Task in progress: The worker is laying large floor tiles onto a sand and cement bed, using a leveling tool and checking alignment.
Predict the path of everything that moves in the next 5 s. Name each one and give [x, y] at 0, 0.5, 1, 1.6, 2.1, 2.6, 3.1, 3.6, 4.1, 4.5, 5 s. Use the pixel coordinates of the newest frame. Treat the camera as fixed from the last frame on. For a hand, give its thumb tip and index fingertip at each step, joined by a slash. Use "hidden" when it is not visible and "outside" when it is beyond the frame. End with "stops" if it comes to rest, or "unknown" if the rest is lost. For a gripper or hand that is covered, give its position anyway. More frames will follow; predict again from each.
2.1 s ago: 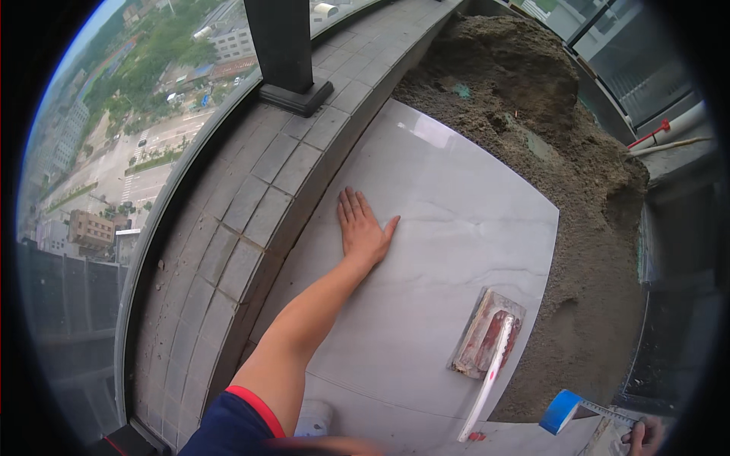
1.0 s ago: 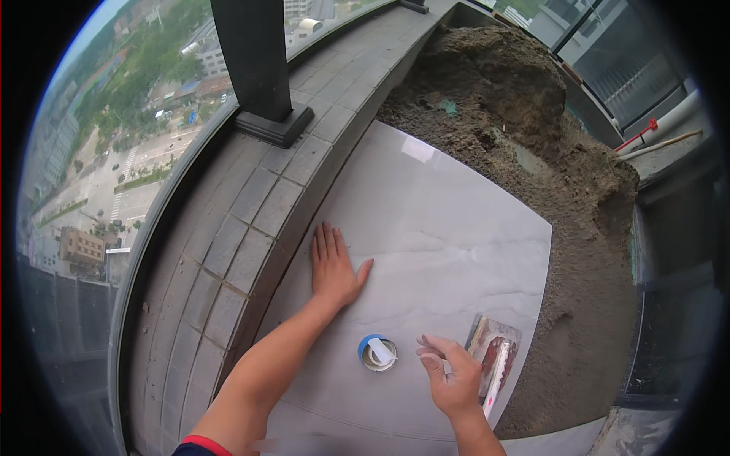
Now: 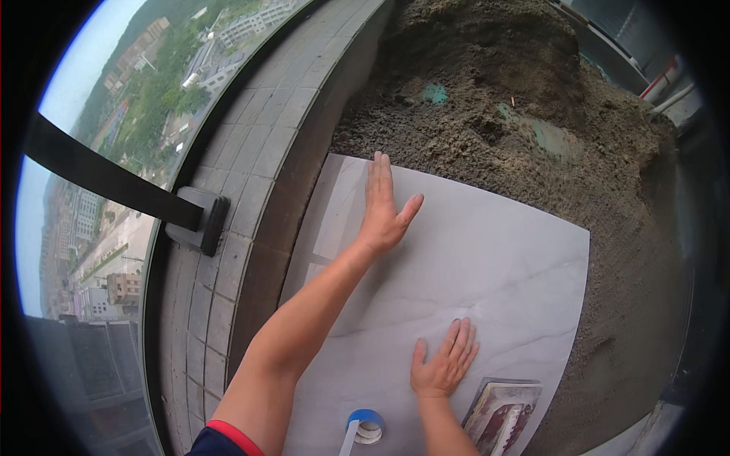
blue tape roll with steel ruler attached: [365, 426] [365, 426] [365, 426] [365, 426] [343, 221] [354, 177] [350, 176] [353, 265] [384, 443] outside outside
left hand: [418, 194]/[379, 155] [456, 173]/[420, 132] [403, 166]/[375, 133] [352, 442]/[347, 401] [356, 242]/[327, 198] [368, 194]/[331, 153] [370, 190]/[326, 150] [373, 268]/[335, 237] [385, 453]/[384, 407] outside outside

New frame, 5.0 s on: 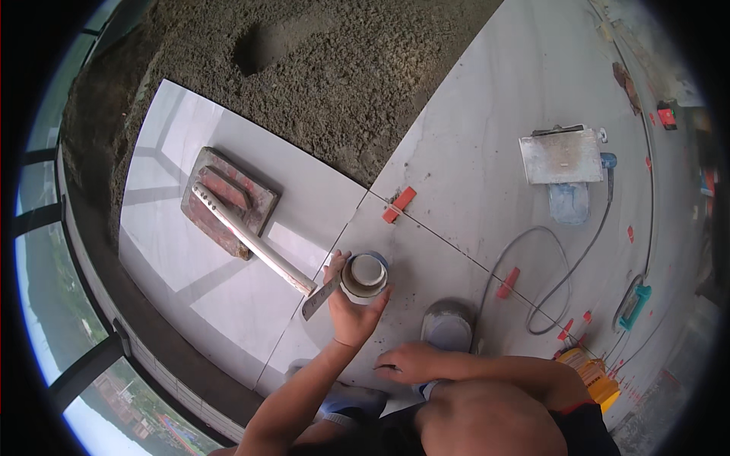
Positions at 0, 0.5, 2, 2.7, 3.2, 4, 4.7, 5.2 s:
blue tape roll with steel ruler attached: [364, 276] [359, 256] [350, 261] [355, 258] [353, 260] [342, 250] [419, 155] [419, 157]
blue corded tile cutter with metal base plate: [562, 163] [562, 163] [596, 252] [603, 249] stops
left hand: [390, 290]/[348, 259] [379, 277]/[330, 245] [373, 279]/[323, 249] [372, 279]/[320, 248] [375, 276]/[325, 246] [368, 267]/[314, 239] [434, 174]/[397, 149] [435, 177]/[396, 146]
right hand: [378, 373]/[380, 369] [374, 361]/[370, 355] [630, 274]/[619, 281] [595, 289]/[585, 287] [475, 307]/[468, 311] [417, 181]/[418, 147] [536, 152]/[546, 142] [536, 155]/[545, 144]

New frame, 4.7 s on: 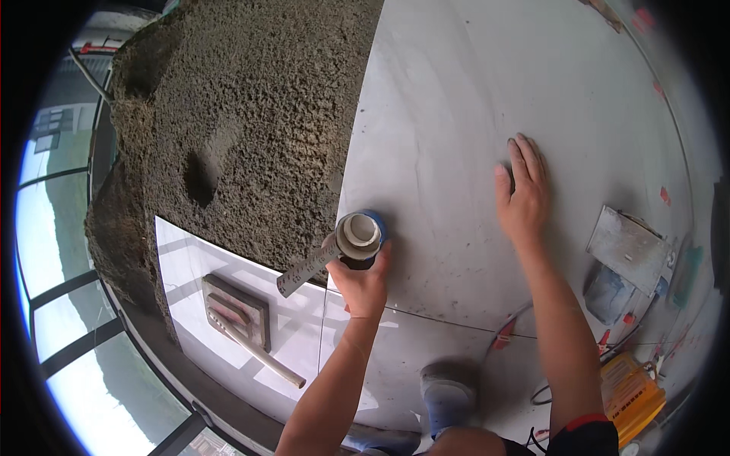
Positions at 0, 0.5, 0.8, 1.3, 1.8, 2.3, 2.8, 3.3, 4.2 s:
blue tape roll with steel ruler attached: [360, 235] [359, 241] [357, 244] [359, 240] [362, 242] [386, 267] [348, 339] [345, 334] [331, 336]
left hand: [386, 245]/[342, 234] [387, 249]/[337, 233] [382, 256]/[332, 240] [379, 251]/[348, 245] [387, 254]/[356, 247] [408, 286]/[358, 262] [369, 349]/[333, 337] [369, 343]/[327, 332] [361, 344]/[318, 333]
right hand: [502, 166]/[513, 144] [504, 169]/[513, 147] [504, 173]/[513, 149] [495, 181]/[504, 156] [490, 184]/[504, 156] [520, 158]/[530, 132] [509, 156]/[518, 132] [506, 151]/[516, 127] [500, 143]/[510, 120]

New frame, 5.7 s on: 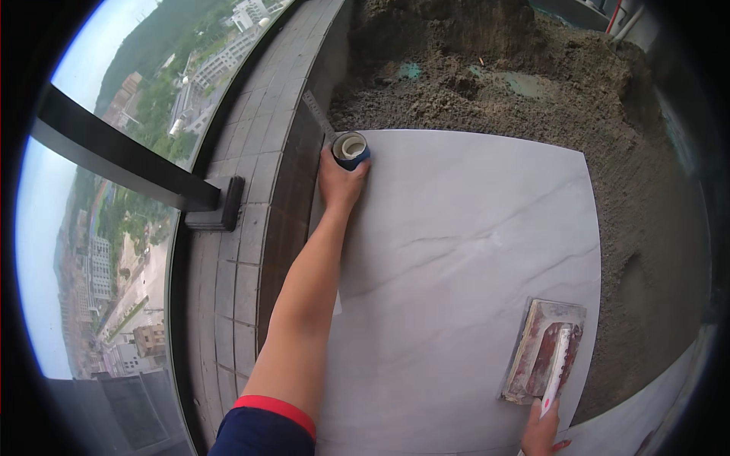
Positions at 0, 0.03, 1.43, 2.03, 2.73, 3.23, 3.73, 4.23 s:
red rubber tile beater with white handle: [546, 352] [545, 352] [446, 205] [514, 219] [564, 225] [494, 313] [527, 386] [518, 374]
left hand: [366, 161]/[334, 144] [366, 161]/[333, 144] [402, 303]/[366, 273] [399, 303]/[366, 271] [379, 305]/[351, 275] [374, 285]/[351, 260] [366, 278]/[346, 255] [365, 289]/[347, 263]
right hand: [534, 401]/[544, 398] [534, 401]/[544, 398] [463, 220]/[471, 247] [537, 235]/[523, 265] [565, 279]/[546, 298] [499, 339]/[485, 352] [522, 414]/[503, 421] [519, 403]/[500, 413]

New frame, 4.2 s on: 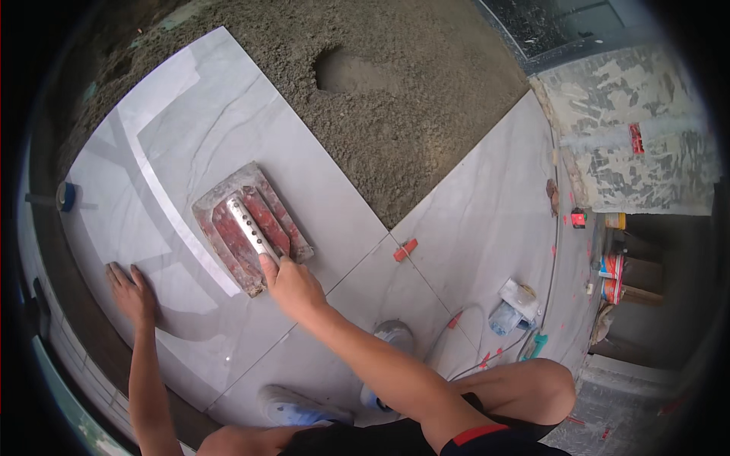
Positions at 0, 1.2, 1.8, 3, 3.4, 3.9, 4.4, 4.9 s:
red rubber tile beater with white handle: [252, 228] [181, 248] [152, 298] [155, 199] [131, 68] [157, 56] [148, 50] [147, 120]
left hand: [134, 270]/[113, 264] [262, 358]/[219, 361] [259, 360]/[220, 374] [180, 271]/[141, 276] [179, 275]/[140, 277] [183, 265]/[143, 259] [183, 268]/[142, 263] [184, 262]/[144, 256]
right hand: [262, 252]/[278, 272] [227, 295]/[261, 300] [191, 317]/[230, 317] [167, 199]/[197, 212] [161, 92]/[180, 125] [171, 85]/[195, 107] [168, 72]/[184, 95] [162, 128]/[187, 143]

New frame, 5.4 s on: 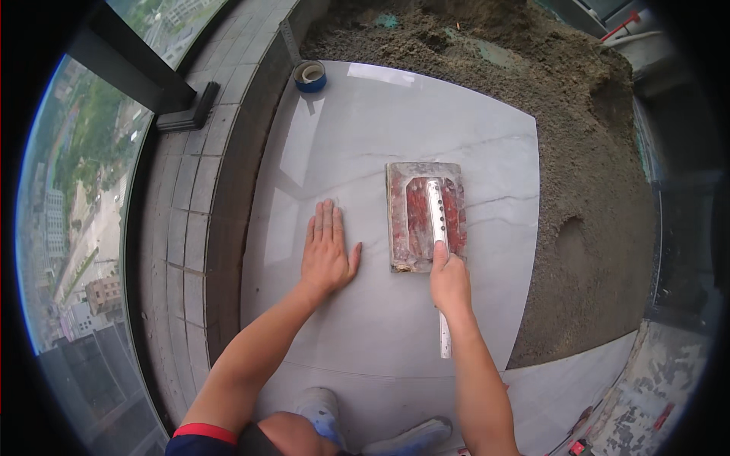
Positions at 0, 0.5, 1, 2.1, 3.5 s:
red rubber tile beater with white handle: [427, 217] [416, 209] [404, 225] [369, 258] [415, 226]
left hand: [357, 248]/[333, 211] [353, 356]/[318, 318] [354, 367]/[319, 325] [325, 376]/[297, 352] [326, 365]/[299, 313]
right hand: [447, 239]/[443, 261] [458, 241]/[450, 276] [437, 265]/[429, 297] [401, 276]/[421, 289] [399, 249]/[391, 267]

